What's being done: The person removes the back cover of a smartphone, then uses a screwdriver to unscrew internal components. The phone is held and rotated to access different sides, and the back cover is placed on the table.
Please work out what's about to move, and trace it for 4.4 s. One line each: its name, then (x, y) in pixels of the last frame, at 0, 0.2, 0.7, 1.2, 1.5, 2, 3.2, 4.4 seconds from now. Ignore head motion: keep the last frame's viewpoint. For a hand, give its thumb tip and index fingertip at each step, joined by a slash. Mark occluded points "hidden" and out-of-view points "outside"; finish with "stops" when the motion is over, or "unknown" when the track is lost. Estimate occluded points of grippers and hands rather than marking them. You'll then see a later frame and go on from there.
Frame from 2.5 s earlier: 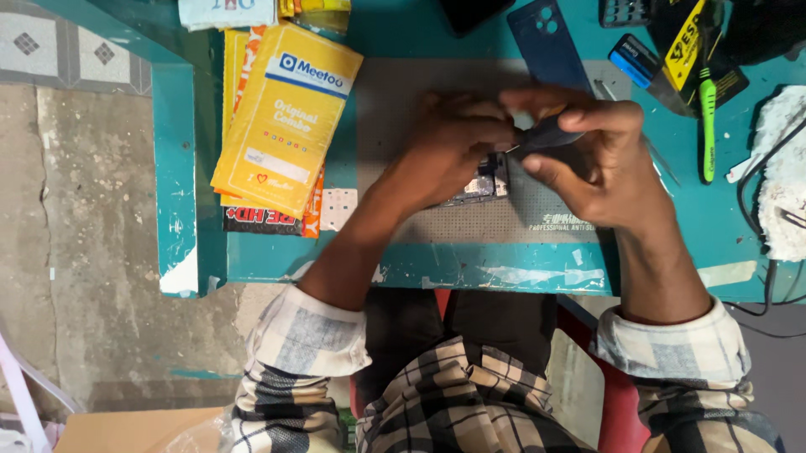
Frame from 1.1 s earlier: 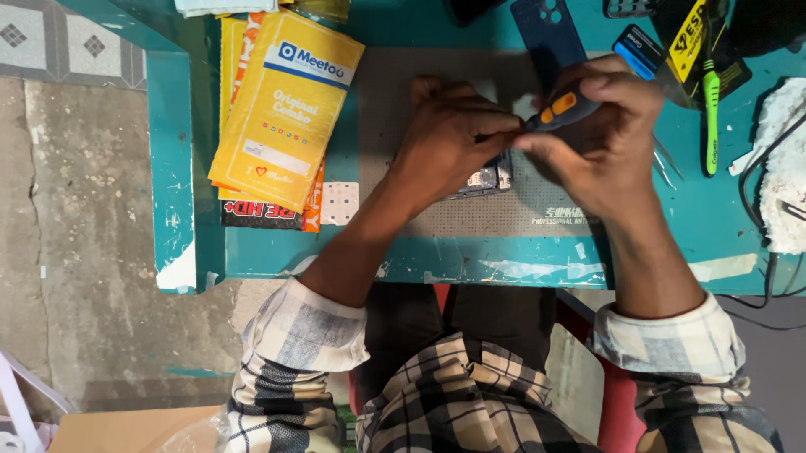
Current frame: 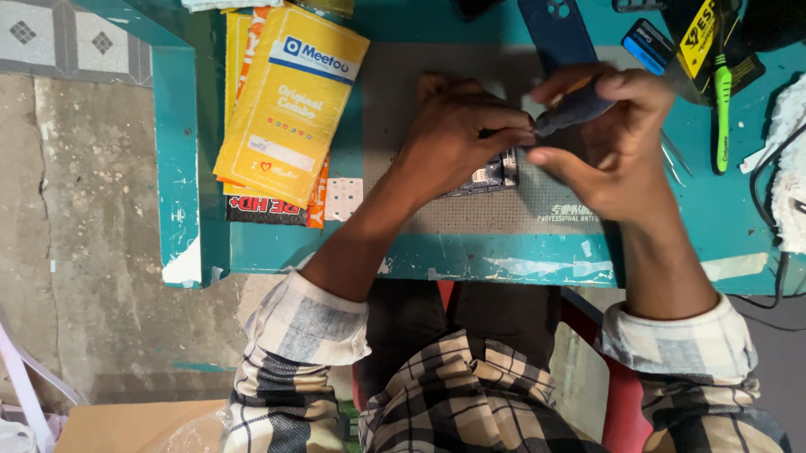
dark blue and orange screwdriver: (573, 109) (569, 107) (577, 101) (575, 105) (579, 106) (580, 102) (589, 94) (577, 94)
left hand: (525, 141)/(523, 129) (527, 139)/(522, 128) (521, 132)/(528, 128) (528, 134)/(524, 128) (508, 126)/(524, 125) (496, 130)/(520, 126) (506, 129)/(523, 126) (504, 125)/(521, 113)
right hand: (534, 147)/(598, 84) (537, 136)/(587, 84) (542, 141)/(602, 87) (529, 144)/(609, 84) (534, 145)/(613, 80) (539, 135)/(618, 78) (552, 122)/(631, 70) (535, 139)/(613, 74)

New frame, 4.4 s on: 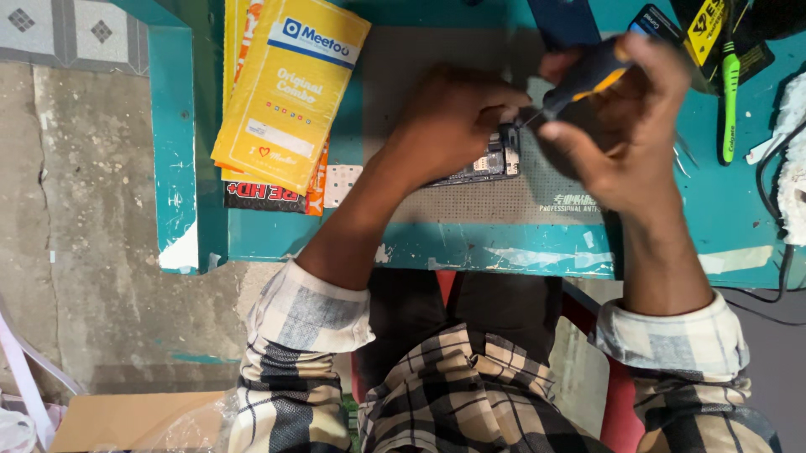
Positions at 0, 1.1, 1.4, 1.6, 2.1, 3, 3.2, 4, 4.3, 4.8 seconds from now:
dark blue and orange screwdriver: (582, 79) (559, 131) (585, 137) (571, 150) (585, 147) (522, 121) (507, 130) (477, 144) (457, 151) (452, 153)
opened smartphone: (482, 160) (468, 160) (471, 161) (477, 165) (477, 163) (476, 170) (469, 172) stops
left hand: (507, 114)/(524, 102) (440, 213)/(420, 129) (427, 211)/(415, 140) (434, 204)/(429, 146) (459, 226)/(429, 140) (455, 224)/(414, 121) (457, 220)/(413, 118) (458, 221)/(413, 119) (453, 222)/(407, 117) (451, 219)/(406, 119)
right hand: (538, 127)/(619, 58) (514, 164)/(606, 98) (525, 170)/(626, 116) (519, 174)/(612, 126) (536, 168)/(612, 135) (490, 155)/(551, 115) (474, 159)/(533, 114) (459, 163)/(485, 125) (442, 177)/(447, 136) (463, 158)/(439, 136)

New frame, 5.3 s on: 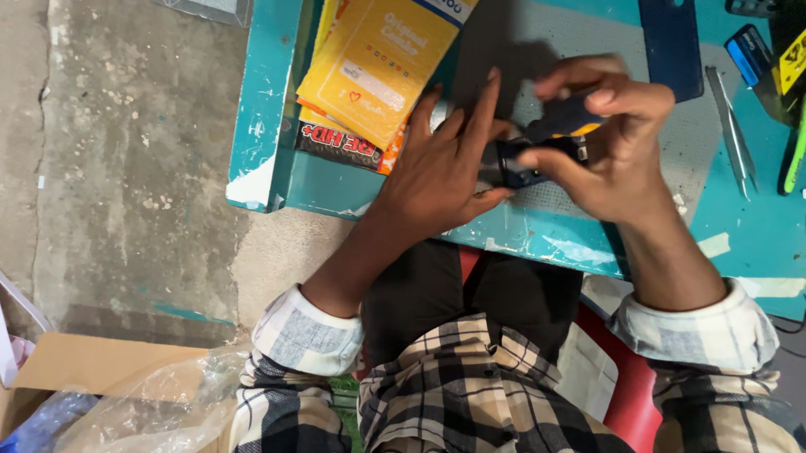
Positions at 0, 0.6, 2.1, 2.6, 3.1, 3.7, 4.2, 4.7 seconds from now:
dark blue and orange screwdriver: (563, 118) (564, 115) (582, 93) (583, 94) (575, 98) (576, 96) (587, 96) (574, 109)
left hand: (511, 200)/(489, 74) (515, 193)/(485, 69) (520, 189)/(500, 77) stops
right hand: (524, 147)/(591, 95) (531, 147)/(596, 92) (537, 132)/(614, 67) (540, 139)/(610, 73) (525, 144)/(599, 82) (531, 140)/(613, 73) (533, 133)/(626, 69) (537, 135)/(599, 80)

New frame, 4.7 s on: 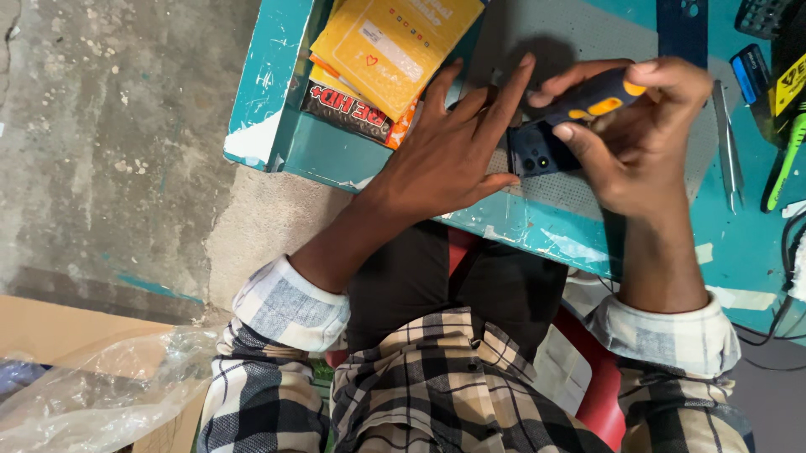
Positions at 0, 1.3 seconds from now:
left hand: (518, 186)/(522, 66) (509, 188)/(505, 117)
right hand: (547, 127)/(621, 71) (534, 125)/(637, 46)

